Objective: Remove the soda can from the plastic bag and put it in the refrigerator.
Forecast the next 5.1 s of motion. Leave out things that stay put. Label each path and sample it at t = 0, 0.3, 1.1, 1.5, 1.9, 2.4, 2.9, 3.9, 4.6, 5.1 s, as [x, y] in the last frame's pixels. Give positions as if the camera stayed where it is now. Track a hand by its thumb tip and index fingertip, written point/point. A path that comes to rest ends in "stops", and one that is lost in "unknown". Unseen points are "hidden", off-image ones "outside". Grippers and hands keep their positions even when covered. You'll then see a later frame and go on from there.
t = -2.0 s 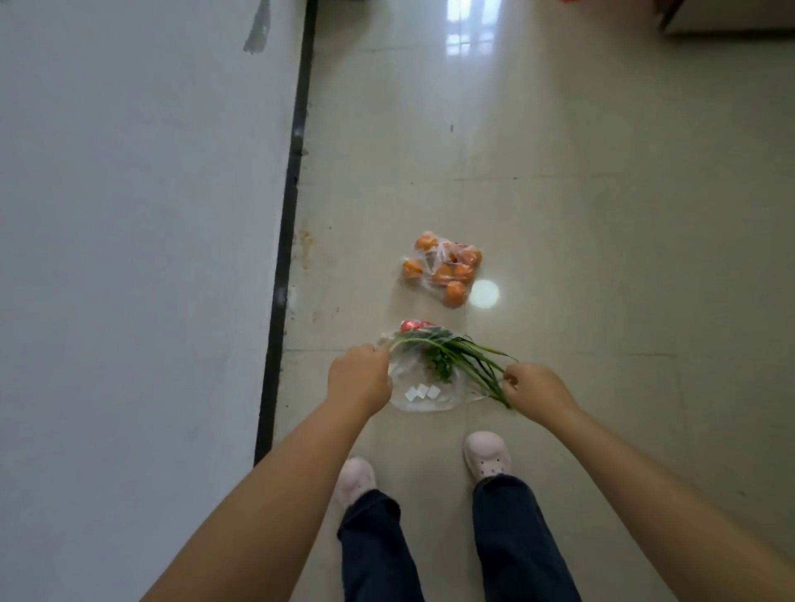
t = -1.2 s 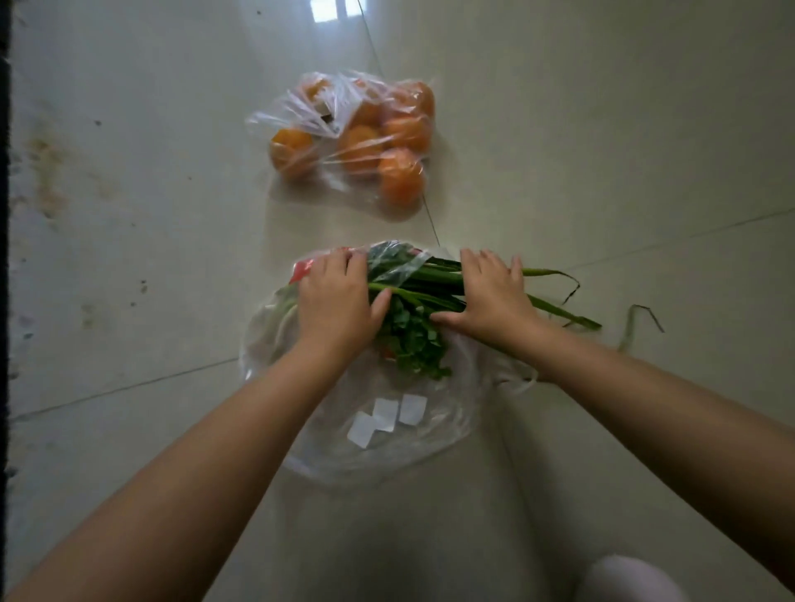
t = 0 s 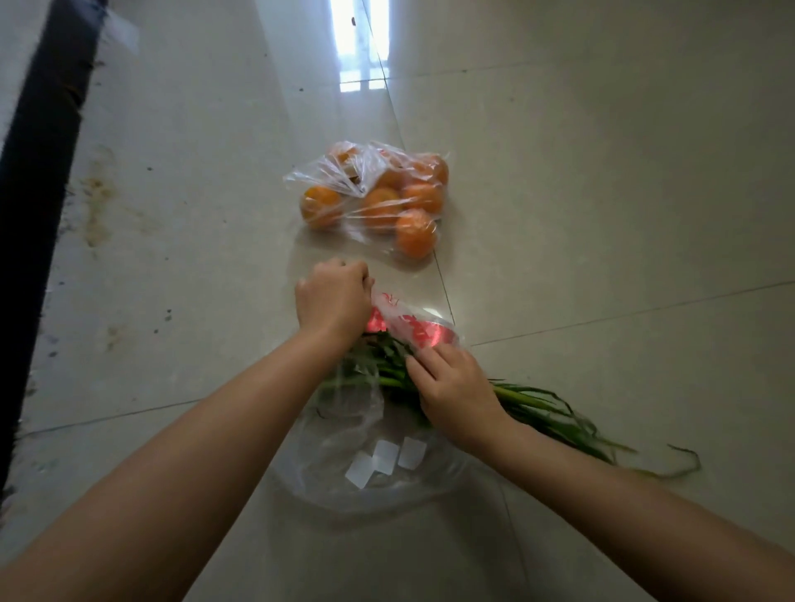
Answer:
clear plastic bag with red print: [379, 403] [383, 395] [359, 400] [355, 401] [365, 397] [372, 393] [384, 377] [384, 377] [384, 377] hidden
red cola can: [376, 321] [376, 321] [376, 321] [376, 321] [376, 321] [357, 328] [361, 320] [379, 324] hidden hidden
red cola can: [431, 335] [431, 335] [403, 360] [408, 348] [410, 357] [409, 340] [402, 329] [450, 343] hidden hidden
bunch of cilantro: [395, 370] [398, 420] [392, 436] [392, 436] [392, 436] [392, 436] [392, 436] [392, 436] [392, 436] hidden
bunch of thin scallions: [429, 379] [429, 459] [405, 485] [405, 485] [405, 485] [405, 485] [405, 485] [405, 485] [405, 485] hidden
long thick garlic greens: [515, 407] [523, 459] [493, 480] [493, 480] [493, 480] [493, 480] [493, 480] [493, 480] [493, 480] hidden
left hand: [364, 265]/[356, 272] [353, 259]/[345, 265] [318, 420]/[325, 413] [340, 354]/[354, 317] [360, 336]/[362, 326] [307, 351]/[315, 312] [337, 334]/[337, 276] [390, 351]/[377, 295] unknown
right hand: [425, 394]/[414, 371] [428, 496]/[406, 478] [424, 397]/[382, 378] [416, 402]/[400, 391] [420, 406]/[432, 331] [400, 370]/[421, 317] [383, 351]/[421, 307] [431, 376]/[441, 316] unknown

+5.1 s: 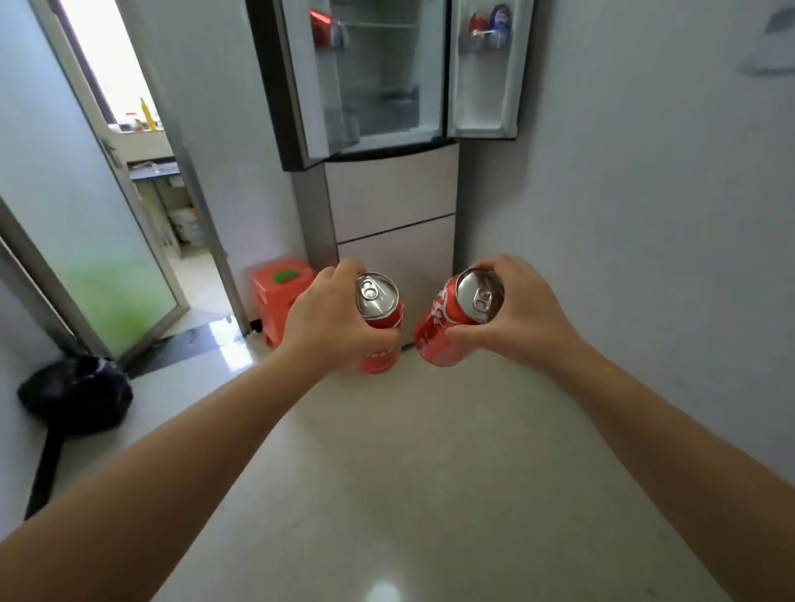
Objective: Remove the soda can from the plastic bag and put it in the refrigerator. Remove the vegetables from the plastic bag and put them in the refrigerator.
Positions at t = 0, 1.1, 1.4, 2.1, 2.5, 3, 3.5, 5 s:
red cola can: [378, 323] [372, 77] [354, 78] [340, 101] [346, 110] [361, 99] [369, 101] hidden
red cola can: [457, 317] [402, 71] [371, 71] [355, 93] [355, 105] [365, 101] [378, 97] hidden
left hand: [397, 328]/[369, 274] [379, 86]/[359, 60] [354, 85]/[333, 65] [327, 90]/[315, 101] [322, 100]/[312, 105] [339, 105]/[327, 105] [365, 142]/[349, 146] unknown
right hand: [443, 333]/[460, 273] [401, 76]/[406, 51] [365, 81]/[365, 59] [328, 87]/[326, 94] [327, 94]/[328, 109] [343, 101]/[330, 92] [357, 121]/[343, 121] outside

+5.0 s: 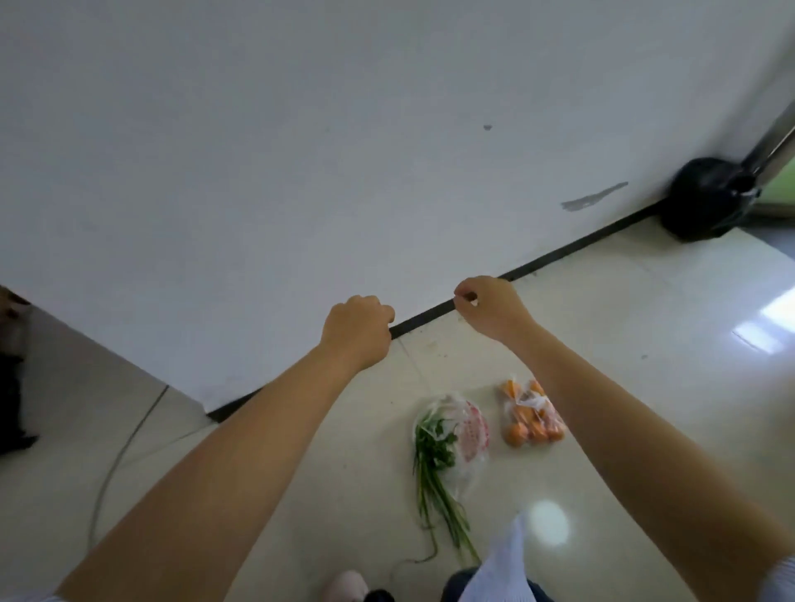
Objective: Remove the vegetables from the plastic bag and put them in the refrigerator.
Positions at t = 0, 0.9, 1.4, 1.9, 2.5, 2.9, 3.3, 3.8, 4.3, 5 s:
clear plastic bag with red print: [457, 444] [457, 444] [457, 444] [451, 436] [449, 435] [446, 430] [447, 429] [441, 420] [440, 420] [435, 416]
bunch of cilantro: [437, 444] [437, 444] [437, 444] [437, 444] [437, 444] [437, 444] [437, 444] [432, 441] [436, 442] [444, 428]
left hand: [377, 319]/[384, 313] [409, 295]/[415, 301] [421, 374]/[424, 380] [441, 431]/[454, 433] [434, 407]/[445, 415] [428, 406]/[428, 415] [433, 402]/[434, 408] [434, 403]/[430, 403] [425, 397]/[418, 398] [438, 397]/[444, 407]
right hand: [459, 295]/[455, 293] [465, 342]/[465, 347] [439, 432]/[437, 436] [466, 448]/[470, 449] [402, 459]/[418, 452] [421, 462]/[424, 460] [429, 422]/[437, 417] [418, 444]/[422, 448] [429, 419]/[430, 431] [443, 430]/[444, 423]

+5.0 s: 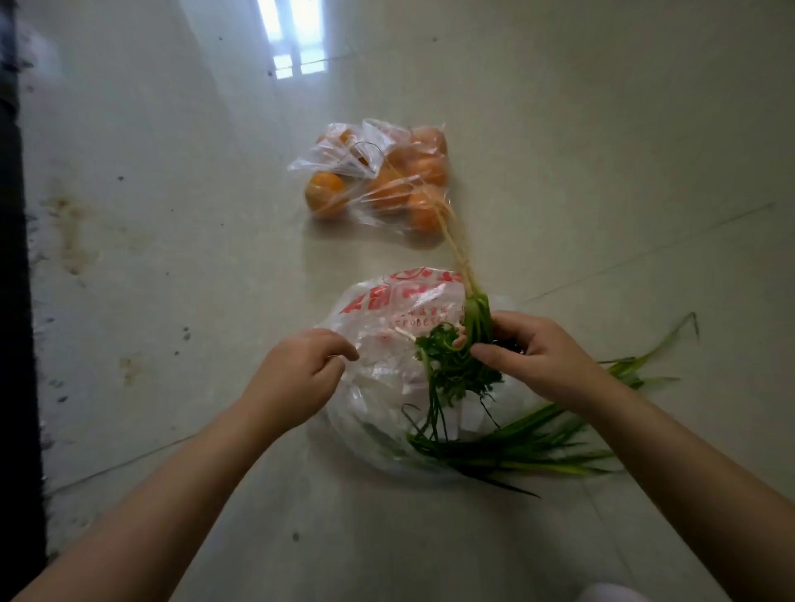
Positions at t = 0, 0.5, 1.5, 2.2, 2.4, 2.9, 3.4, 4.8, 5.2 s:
bunch of cilantro: [462, 341] [417, 367] [333, 425] [310, 459] [290, 475] [244, 472] [239, 471] hidden hidden
bunch of thin scallions: [466, 449] [466, 449] [466, 449] [437, 436] [437, 434] [421, 437] [460, 408] hidden hidden
left hand: [336, 350]/[360, 343] [398, 320]/[412, 318] [286, 349]/[257, 352] [365, 391]/[339, 391] [331, 409]/[320, 422] [286, 406]/[280, 418] [275, 405]/[271, 413] unknown
right hand: [463, 347]/[451, 335] [402, 366]/[401, 365] [388, 442]/[356, 399] [423, 379]/[418, 382] [392, 385]/[397, 372] [372, 442]/[365, 421] [404, 387]/[405, 369] unknown

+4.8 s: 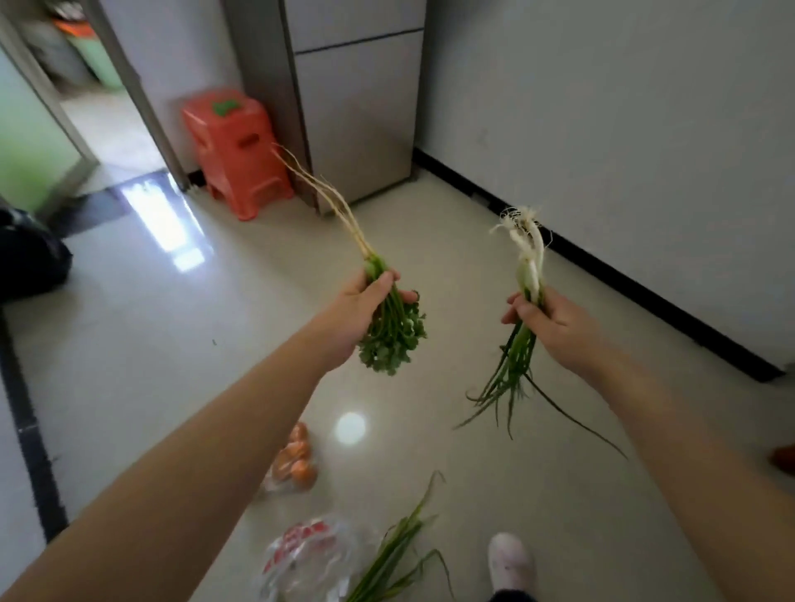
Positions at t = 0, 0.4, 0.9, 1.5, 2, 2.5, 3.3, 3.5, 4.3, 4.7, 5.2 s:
bunch of cilantro: [388, 310] [524, 70] outside outside outside outside outside outside outside outside hidden
bunch of thin scallions: [524, 317] [697, 17] outside outside outside outside outside outside outside outside hidden
left hand: [389, 274]/[402, 280] [540, 24]/[518, 17] outside outside outside outside outside outside outside outside outside
right hand: [511, 296]/[501, 305] outside/[668, 9] outside outside outside outside outside outside outside outside outside

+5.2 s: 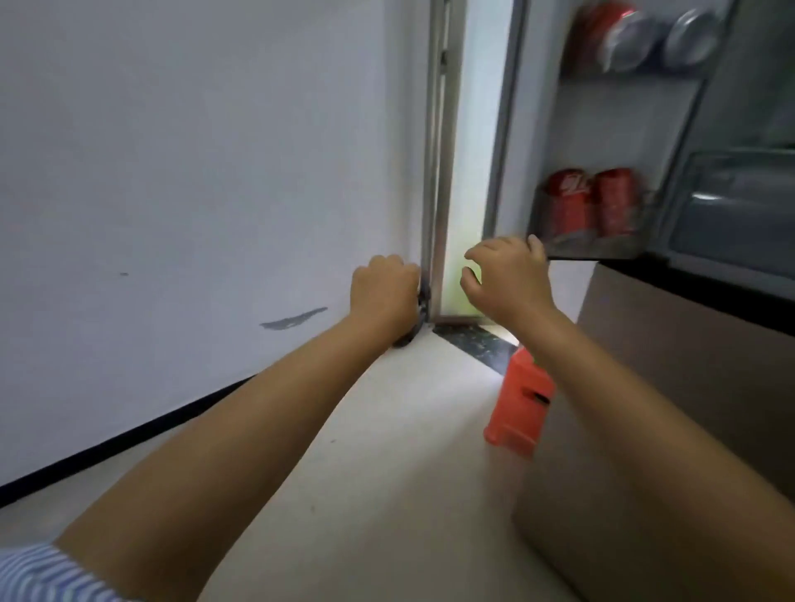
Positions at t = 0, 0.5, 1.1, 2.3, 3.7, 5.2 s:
clear plastic bag with red print: hidden hidden [80, 568] [80, 568] [87, 568] [84, 523]
long thick garlic greens: hidden hidden outside outside outside [94, 520]
left hand: [404, 284]/[408, 271] outside outside outside [77, 538]/[97, 539] [125, 475]/[114, 477]
right hand: [468, 264]/[472, 261] [38, 379]/[59, 363] outside outside [43, 599]/[57, 594] [100, 509]/[105, 516]

